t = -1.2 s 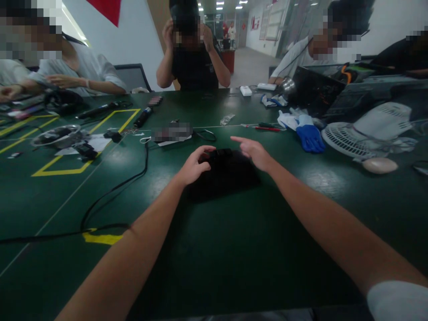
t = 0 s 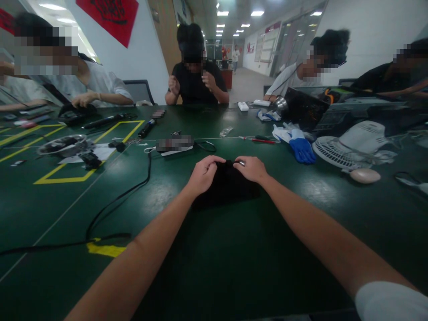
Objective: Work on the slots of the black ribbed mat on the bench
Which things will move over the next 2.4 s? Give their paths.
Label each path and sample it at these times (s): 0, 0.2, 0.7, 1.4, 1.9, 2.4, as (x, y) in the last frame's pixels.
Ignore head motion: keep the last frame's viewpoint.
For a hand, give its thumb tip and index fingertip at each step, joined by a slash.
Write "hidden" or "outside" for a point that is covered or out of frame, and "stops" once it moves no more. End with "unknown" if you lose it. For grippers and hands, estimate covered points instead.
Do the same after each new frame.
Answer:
black ribbed mat: (226, 185) (227, 186) (228, 188) (229, 185) (230, 184) (215, 174)
left hand: (216, 163)/(225, 164) (225, 167)/(227, 165) (234, 171)/(228, 169) (228, 167)/(224, 170) (226, 167)/(224, 168) (203, 154)/(198, 158)
right hand: (234, 163)/(234, 164) (236, 165)/(237, 167) (236, 166)/(237, 166) (246, 155)/(244, 153) (251, 152)/(249, 154) (248, 154)/(245, 154)

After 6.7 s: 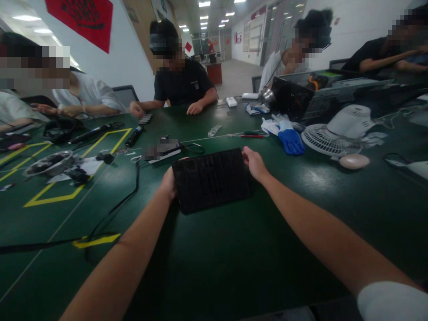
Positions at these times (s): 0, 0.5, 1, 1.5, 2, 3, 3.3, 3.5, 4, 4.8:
black ribbed mat: (212, 181) (213, 180) (211, 180) (211, 181) (212, 179) (219, 177) stops
left hand: (181, 158)/(190, 161) (175, 163)/(189, 163) (175, 163)/(189, 161) (173, 162)/(187, 161) (193, 180)/(187, 170) (205, 178)/(198, 170) stops
right hand: (240, 147)/(241, 160) (248, 170)/(247, 168) (263, 174)/(254, 169) (262, 171)/(258, 167) (262, 167)/(256, 160) (261, 153)/(265, 150) (238, 144)/(242, 142) (221, 164)/(226, 160) (225, 161)/(220, 162) (223, 169)/(217, 169)

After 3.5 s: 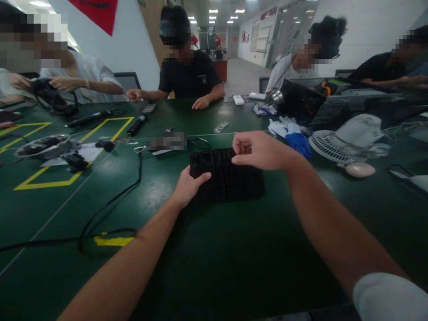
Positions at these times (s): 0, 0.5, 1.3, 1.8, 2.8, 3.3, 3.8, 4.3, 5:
right hand: (234, 161)/(239, 156) (235, 158)/(231, 159) (232, 166)/(226, 166) stops

